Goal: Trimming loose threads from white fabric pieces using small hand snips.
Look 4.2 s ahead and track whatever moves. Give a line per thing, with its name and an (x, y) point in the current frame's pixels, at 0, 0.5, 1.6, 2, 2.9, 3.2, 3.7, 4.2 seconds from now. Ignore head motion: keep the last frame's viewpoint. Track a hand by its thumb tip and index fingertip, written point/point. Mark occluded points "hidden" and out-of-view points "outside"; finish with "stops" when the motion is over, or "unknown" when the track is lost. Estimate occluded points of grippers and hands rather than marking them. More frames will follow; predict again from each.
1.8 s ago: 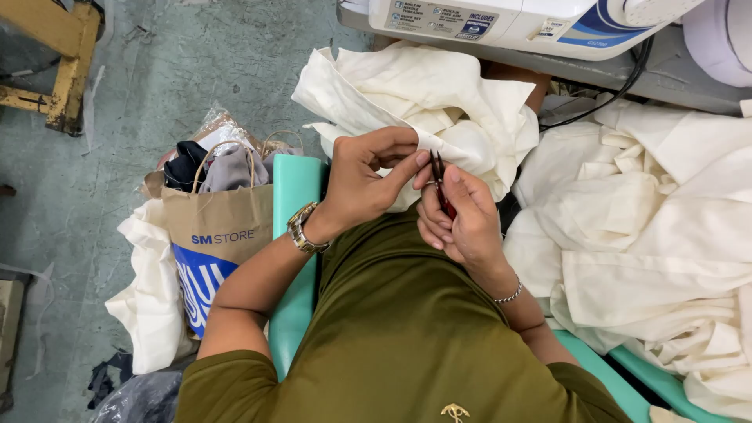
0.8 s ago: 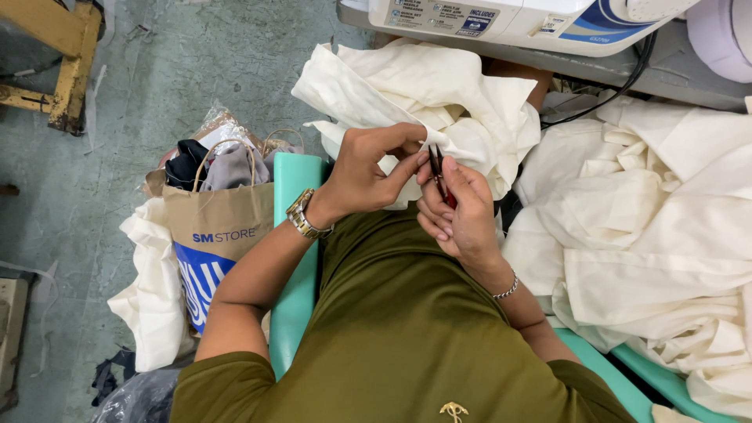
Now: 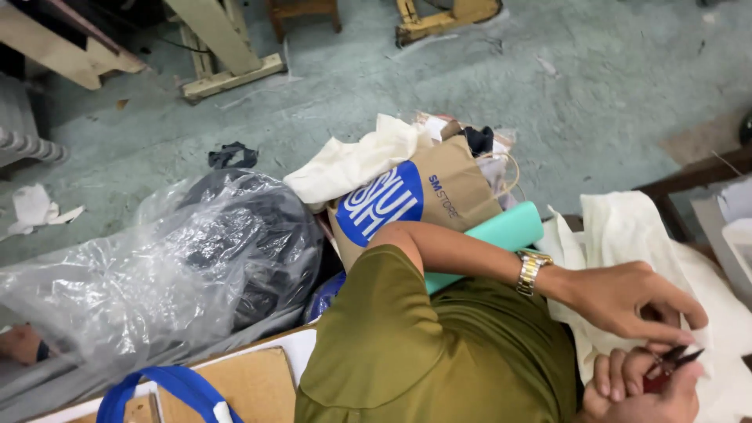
red-handled thread snips: (667, 365) (681, 378) (664, 317) (653, 313) (664, 326) stops
white fabric piece: (652, 276) (709, 314) (729, 348) (723, 328) (723, 314) (723, 313) (717, 310) (715, 311)
left hand: (685, 342)/(699, 333) (702, 355)/(711, 351) (686, 293)/(697, 296) (675, 296)/(682, 291) (694, 305)/(686, 309) (696, 306)/(687, 309) (694, 300)/(688, 303) (686, 303)/(691, 301)
right hand: (700, 365)/(654, 348) (709, 379)/(673, 360) (686, 310)/(654, 302) (672, 315)/(638, 301) (685, 324)/(639, 319) stops

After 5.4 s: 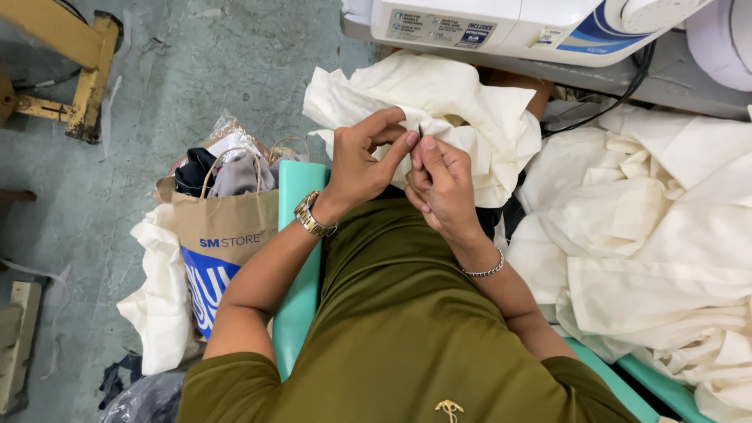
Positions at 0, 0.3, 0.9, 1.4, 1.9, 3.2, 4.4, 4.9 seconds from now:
red-handled thread snips: (423, 153) (425, 156) (422, 153) (423, 154) (420, 154) (404, 175) (403, 178) (501, 172)
left hand: (410, 132)/(409, 122) (411, 131)/(411, 123) (410, 133)/(408, 129) (409, 135)/(407, 132) (407, 138)/(406, 134) (389, 147)/(378, 164) (391, 128)/(390, 126) (509, 254)/(520, 287)
right hand: (430, 136)/(414, 166) (433, 134)/(412, 162) (430, 135)/(414, 167) (431, 134)/(411, 163) (427, 137)/(413, 169) (394, 173)/(396, 170) (386, 177)/(400, 182) (475, 155)/(476, 164)

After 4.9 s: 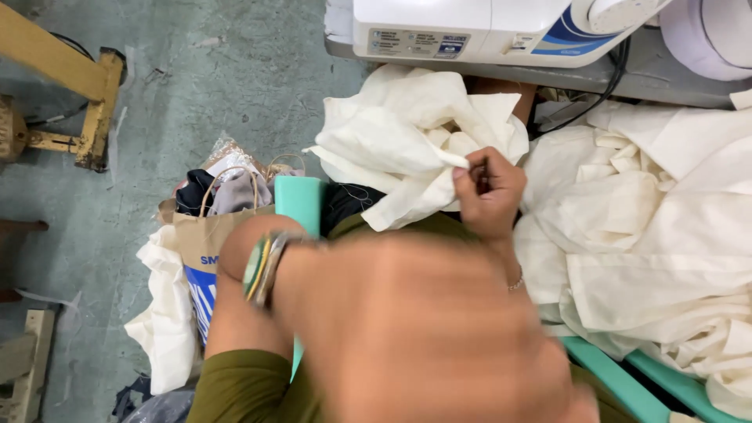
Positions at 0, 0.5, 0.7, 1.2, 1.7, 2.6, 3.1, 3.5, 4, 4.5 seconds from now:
red-handled thread snips: (483, 180) (465, 184) (472, 177) (458, 188) (470, 167) (439, 182) (429, 181) stops
left hand: (468, 256)/(481, 286) (523, 349)/(513, 347) (548, 359)/(529, 348) (421, 137)/(412, 165) (432, 123)/(398, 135) (407, 141)/(392, 145) (408, 154)/(404, 150) (406, 155)/(402, 151) (407, 154)/(403, 151) (406, 155)/(412, 148)
right hand: (457, 166)/(459, 174) (442, 173)/(444, 180) (446, 168)/(449, 178) (430, 179)/(439, 190) (457, 161)/(450, 179) (449, 165)/(422, 190) (437, 163)/(408, 185) (435, 164)/(406, 184) stops

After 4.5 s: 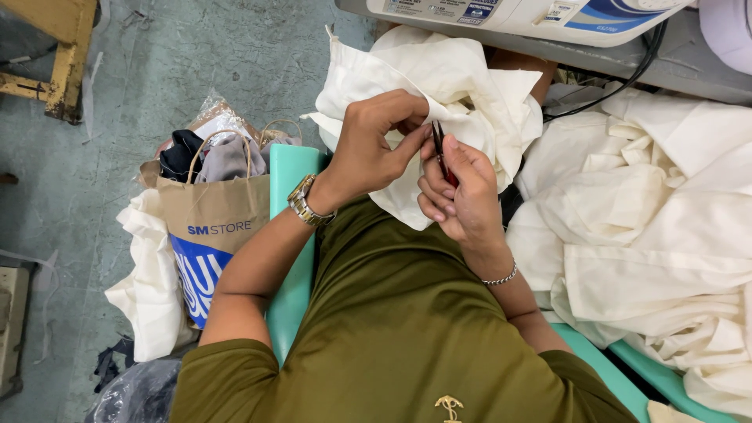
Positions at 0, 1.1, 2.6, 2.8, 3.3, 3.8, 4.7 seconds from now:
right hand: (451, 136)/(423, 154) (456, 131)/(437, 162) (452, 127)/(425, 151) (453, 129)/(426, 153) (451, 128)/(431, 157) stops

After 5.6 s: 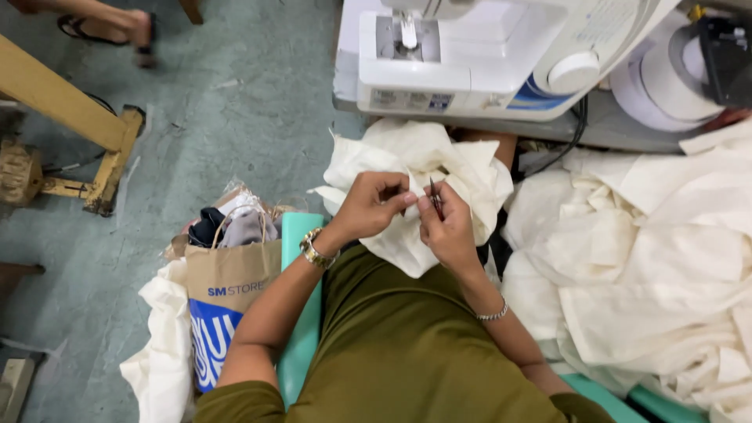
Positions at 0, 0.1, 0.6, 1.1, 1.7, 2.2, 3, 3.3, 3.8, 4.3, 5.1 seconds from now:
red-handled thread snips: (436, 200) (434, 202) (425, 207) (408, 215) (393, 218) (402, 214) (421, 208) (417, 209) (417, 214) (443, 181) (410, 197)
white fabric piece: (417, 182) (420, 183) (419, 182) (415, 185) (425, 188) (414, 187) (414, 187) (411, 188) (415, 187) (404, 196) (412, 191)
left hand: (414, 193)/(406, 206) (414, 196)/(406, 207) (403, 167)/(394, 206) (387, 182)/(385, 194) (378, 167)/(378, 179) (382, 161)/(370, 175) (398, 185)/(389, 177) (401, 187)/(390, 183) (399, 185)/(390, 184) (367, 151)/(360, 158) (390, 166)/(387, 167)
right hand: (425, 196)/(419, 198) (422, 200)/(417, 201) (409, 201)/(410, 202) (392, 215)/(397, 220) (381, 218)/(388, 222) (388, 215)/(390, 216) (433, 187)/(402, 209) (428, 188)/(399, 209) (424, 189)/(400, 213) (456, 156)/(426, 178) (414, 176)/(390, 195)

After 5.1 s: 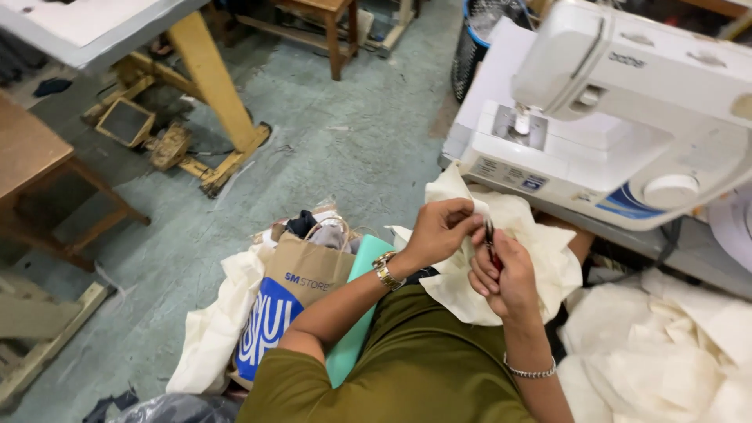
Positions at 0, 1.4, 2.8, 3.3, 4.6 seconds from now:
left hand: (480, 217)/(477, 217) (477, 227)/(479, 227) (480, 228)/(482, 224) (480, 229)/(482, 228) (484, 235)/(485, 232)
right hand: (501, 230)/(474, 239) (489, 239)/(467, 246) (498, 242)/(467, 248) (496, 241)/(466, 248) (497, 242)/(479, 260)

